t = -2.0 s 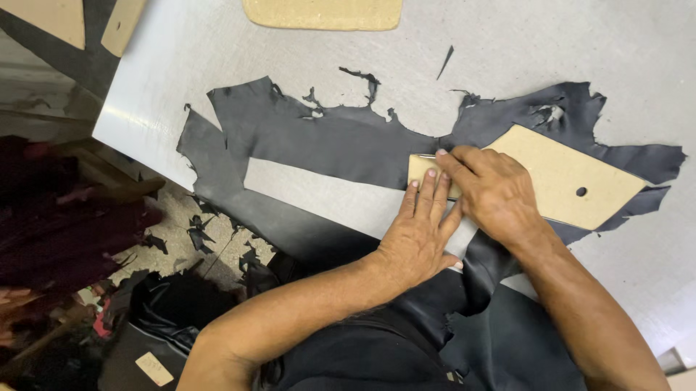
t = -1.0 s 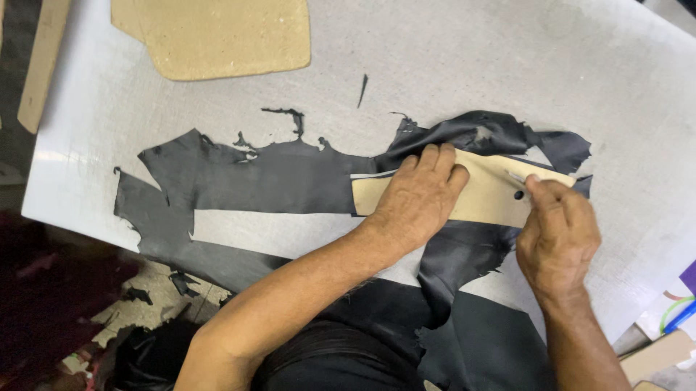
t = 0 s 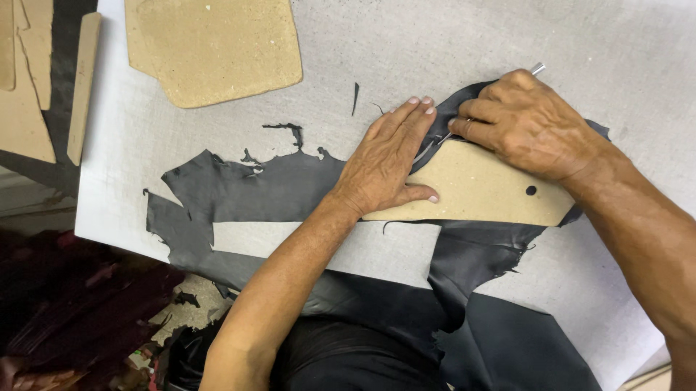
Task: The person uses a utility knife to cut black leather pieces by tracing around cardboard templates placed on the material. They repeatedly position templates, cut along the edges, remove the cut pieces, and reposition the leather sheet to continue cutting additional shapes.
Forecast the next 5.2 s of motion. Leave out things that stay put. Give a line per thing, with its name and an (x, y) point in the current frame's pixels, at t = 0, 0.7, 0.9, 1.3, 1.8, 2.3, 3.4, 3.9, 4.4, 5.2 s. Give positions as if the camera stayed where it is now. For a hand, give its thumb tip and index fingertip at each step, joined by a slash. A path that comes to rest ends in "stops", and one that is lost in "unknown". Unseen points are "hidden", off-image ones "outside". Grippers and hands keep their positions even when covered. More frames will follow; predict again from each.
metal utility knife: (478, 113) (539, 214) (529, 308) (489, 278) (514, 270) (393, 162) (281, 136) (271, 121) (389, 207) (392, 217)
tapered cardboard template with hole: (473, 185) (490, 189) (472, 170) (519, 172) hidden hidden hidden hidden hidden hidden
black leather sheet: (370, 302) (387, 298) (387, 298) (387, 298) (393, 290) (328, 261) (322, 270) (311, 258) (326, 274) (340, 268)
left hand: (438, 208)/(432, 108) (456, 225)/(468, 159) (447, 198)/(454, 125) (482, 147)/(493, 139) (431, 279)/(455, 270) (202, 161)/(179, 144) (284, 241)/(314, 184) (273, 247)/(311, 184) (278, 203)/(300, 142) (323, 243)/(334, 176)
right hand: (481, 131)/(458, 126) (561, 228)/(564, 202) (533, 310)/(555, 293) (503, 285)/(515, 275) (519, 281)/(520, 275) (393, 172)/(403, 151) (283, 146)/(293, 138) (278, 123)/(273, 113) (385, 197)/(395, 197) (389, 205)/(398, 212)

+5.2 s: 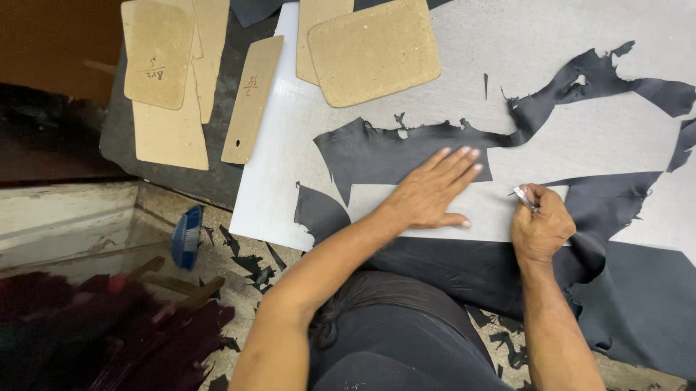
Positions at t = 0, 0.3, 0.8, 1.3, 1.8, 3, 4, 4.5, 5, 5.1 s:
metal utility knife: (525, 199) (514, 197) (387, 132) (417, 116) (476, 231) (476, 182) (389, 148) (523, 138) (517, 197) (527, 182)
rectangular cardboard template with red writing: (252, 100) (252, 100) (252, 100) (252, 100) (257, 96) (419, 173) (420, 171) (425, 171) stops
black leather sheet: (457, 266) (460, 271) (446, 264) (415, 257) (486, 274) stops
left hand: (472, 226)/(475, 162) (383, 180)/(365, 131) (412, 220)/(410, 164) (422, 229)/(426, 167) (269, 129)/(233, 92) (359, 198)/(357, 174) (437, 230)/(420, 173) stops
right hand: (523, 187)/(531, 194) (510, 187)/(514, 185) (396, 132)/(389, 126) (407, 124)/(419, 108) (474, 224)/(480, 222) (468, 180)/(480, 152) (404, 140)/(393, 136) (501, 131)/(507, 125) (509, 197)/(523, 181) (521, 188)/(536, 171)

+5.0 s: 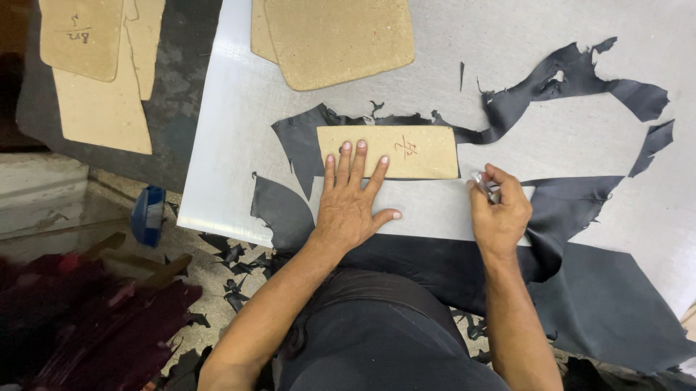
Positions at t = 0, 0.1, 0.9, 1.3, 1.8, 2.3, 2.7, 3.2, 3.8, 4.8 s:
metal utility knife: (483, 185) (494, 169) (340, 123) (493, 130) (460, 139) (395, 205) (346, 156) (364, 187) (490, 200) (569, 267)
rectangular cardboard template with red writing: (388, 152) (390, 152) (403, 149) (392, 155) (392, 151) (413, 158) (426, 157) (420, 160) (395, 150) hidden
left hand: (401, 215)/(384, 157) (402, 216)/(385, 158) (405, 213)/(391, 167) (404, 204)/(398, 158) (373, 161)/(427, 133) (406, 141)/(382, 128) (410, 141)/(407, 135) (385, 144)/(418, 137) (373, 158)/(398, 134) (683, 94)/(692, 78)
right hand: (474, 184)/(490, 168) (487, 175)/(504, 158) (364, 141)/(344, 119) (508, 148)/(489, 124) (465, 170)/(468, 146) (394, 218)/(401, 198) (341, 168)/(342, 153) (382, 210)/(362, 182) (508, 220)/(500, 201) (578, 273)/(585, 262)

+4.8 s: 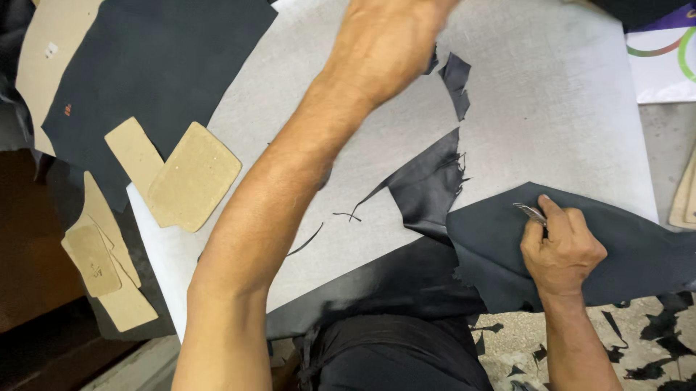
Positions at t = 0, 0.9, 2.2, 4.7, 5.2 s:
metal utility knife: (532, 213) hidden (436, 364) hidden hidden
black leather sheet: (391, 282) (391, 282) (391, 282) (338, 243) (341, 224)
ragged black leather scrap: hidden (264, 219) (278, 192) hidden hidden
left hand: (417, 32)/(413, 15) (240, 246)/(222, 244) (291, 218)/(288, 215) (173, 231)/(166, 237) (159, 212)/(150, 219)

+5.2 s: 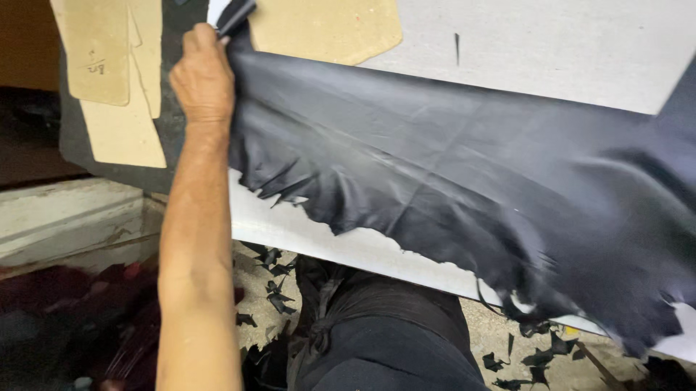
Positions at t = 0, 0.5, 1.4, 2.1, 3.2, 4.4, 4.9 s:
black leather sheet: (457, 174) (440, 173) (461, 180) (491, 206) (504, 185) (455, 160) (471, 146)
left hand: (221, 32)/(206, 35) (221, 100)/(184, 66) (453, 269)/(459, 252) (616, 163)/(648, 101) outside (565, 266)/(584, 210) (537, 263)/(565, 207)

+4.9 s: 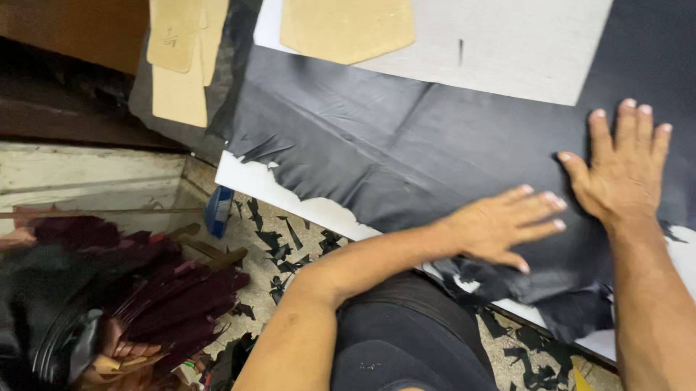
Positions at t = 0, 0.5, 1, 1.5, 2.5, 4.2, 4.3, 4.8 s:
black leather sheet: (478, 157) (456, 171) (445, 172) (456, 172) (468, 176) (483, 184) (475, 185) (463, 169)
left hand: (524, 270)/(557, 219) (326, 111)/(307, 70) (330, 113)/(313, 72) (362, 154)/(350, 93) (367, 138)/(352, 89) (338, 151)/(325, 116) (329, 144)/(314, 110) (328, 147)/(317, 115)
right hand: (558, 151)/(599, 107) (538, 142)/(604, 111) (307, 208)/(322, 162) (589, 257)/(658, 251) (581, 269)/(629, 262) (580, 136)/(641, 92) (519, 152)/(568, 107) (351, 211)/(365, 169)

